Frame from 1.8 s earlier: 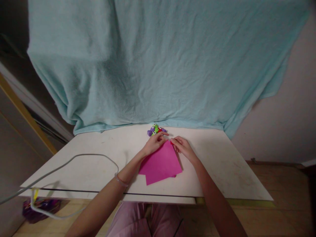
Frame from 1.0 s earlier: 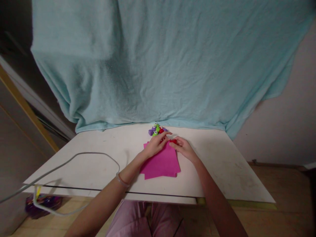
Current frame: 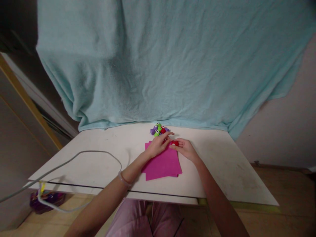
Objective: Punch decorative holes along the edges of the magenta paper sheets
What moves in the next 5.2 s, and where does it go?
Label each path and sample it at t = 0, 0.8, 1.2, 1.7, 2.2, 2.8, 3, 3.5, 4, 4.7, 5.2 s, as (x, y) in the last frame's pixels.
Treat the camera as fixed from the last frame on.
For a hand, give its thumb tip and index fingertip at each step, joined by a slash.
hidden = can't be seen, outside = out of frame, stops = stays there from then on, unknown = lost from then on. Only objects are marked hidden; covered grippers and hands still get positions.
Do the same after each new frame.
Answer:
magenta paper sheet: (161, 161) (162, 162) (162, 162) (162, 165) (160, 166) (159, 165) (159, 165) (159, 164) (159, 165) (160, 166) (159, 168)
red craft punch: (175, 143) (176, 142) (176, 142) (175, 143) (175, 144) (178, 141) (183, 137) (179, 138) (182, 138) (172, 133) hidden
left hand: (171, 140)/(174, 134) (171, 140)/(174, 133) (171, 138)/(171, 140) (171, 139)/(168, 144) (171, 141)/(167, 145) (170, 142)/(166, 145) (170, 141)/(166, 145) (170, 140)/(166, 144) (170, 141)/(167, 145) (170, 142)/(167, 146) (171, 143)/(168, 149)
right hand: (172, 147)/(171, 143) (171, 143)/(172, 144) (172, 143)/(172, 143) (170, 145)/(170, 145) (172, 145)/(170, 145) (177, 137)/(175, 142) (185, 132)/(178, 141) (181, 133)/(175, 141) (184, 132)/(178, 140) (171, 131)/(172, 134) (158, 135)/(157, 130)

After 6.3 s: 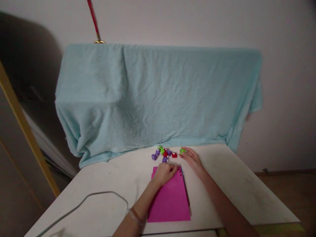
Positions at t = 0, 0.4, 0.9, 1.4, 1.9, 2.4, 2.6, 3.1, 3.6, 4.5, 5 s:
magenta paper sheet: (169, 197) (170, 193) (168, 192) (168, 190) (167, 191) stops
green craft punch: (183, 151) (184, 152) (181, 154) (181, 160) (179, 165) stops
left hand: (178, 167)/(175, 175) (173, 161)/(171, 168) (171, 160)/(169, 164) (170, 159)/(168, 165) (168, 158)/(166, 166) stops
right hand: (184, 154)/(183, 149) (185, 155)/(184, 149) (184, 154)/(180, 149) (181, 157)/(178, 159) (178, 164)/(178, 167) (177, 166)/(176, 168) stops

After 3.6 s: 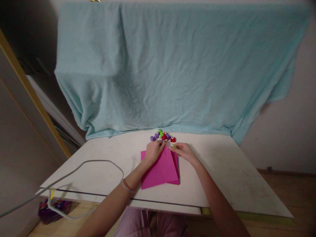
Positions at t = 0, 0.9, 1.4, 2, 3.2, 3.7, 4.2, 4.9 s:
right hand: (171, 148)/(171, 150) (171, 148)/(170, 148) (170, 149)/(170, 149) (171, 149)/(170, 149) (169, 156)/(170, 150) (169, 155)/(169, 151) (167, 155)/(168, 151) (167, 153)/(168, 150)

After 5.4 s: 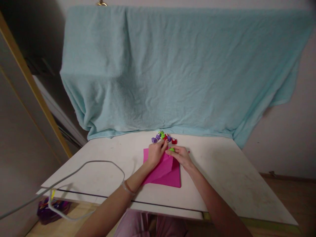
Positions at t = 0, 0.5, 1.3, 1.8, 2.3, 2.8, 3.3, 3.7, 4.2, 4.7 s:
magenta paper sheet: (159, 166) (163, 171) stops
green craft punch: (172, 150) (173, 150) (172, 151) (174, 148) (182, 145) (183, 143) (189, 142) (184, 143) (177, 148) (175, 149)
left hand: (167, 142)/(166, 146) (174, 154)/(176, 148) (171, 158)/(175, 148) (170, 157)/(169, 158) (170, 157)/(167, 159) (170, 156)/(167, 159) (171, 156)/(167, 159) (171, 156)/(168, 159) (170, 153)/(168, 157) (169, 152)/(169, 155)
right hand: (168, 152)/(169, 152) (170, 154)/(168, 150) (168, 154)/(168, 151) (171, 150)/(170, 150) (181, 139)/(179, 143) (185, 138)/(181, 141) (188, 138)/(186, 144) (186, 137)/(184, 144) (178, 143)/(178, 149) (176, 145)/(178, 152)

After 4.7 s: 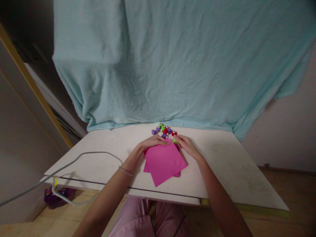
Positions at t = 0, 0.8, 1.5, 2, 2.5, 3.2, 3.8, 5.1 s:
left hand: (169, 144)/(169, 147) (170, 145)/(167, 148) (169, 144)/(167, 148) (170, 144)/(168, 148) (170, 143)/(168, 147) (171, 143)/(171, 146) (170, 140)/(169, 144) (171, 147)/(173, 142)
right hand: (176, 137)/(178, 143) (173, 147)/(172, 146) (173, 149)/(172, 146) (172, 149)/(173, 147) (171, 148)/(172, 147) (172, 149)/(172, 147) (172, 147)/(172, 143) (171, 146)/(171, 144)

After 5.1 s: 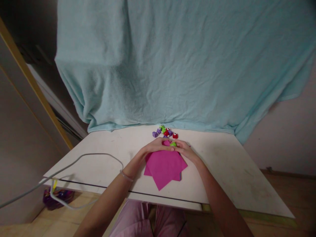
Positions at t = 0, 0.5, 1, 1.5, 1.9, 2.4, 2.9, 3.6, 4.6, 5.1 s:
green craft punch: (173, 144) (176, 141) (179, 140) (179, 140) (180, 142) (176, 144) (176, 143) (178, 141) (176, 146) (176, 146)
right hand: (172, 148)/(172, 147) (174, 144)/(173, 143) (176, 141)/(176, 142) (179, 138)/(177, 140) (179, 139)/(179, 143) (176, 141)/(174, 145) (176, 142)/(175, 146) (176, 142)/(176, 146) (175, 151)/(176, 150) (174, 151)/(175, 149)

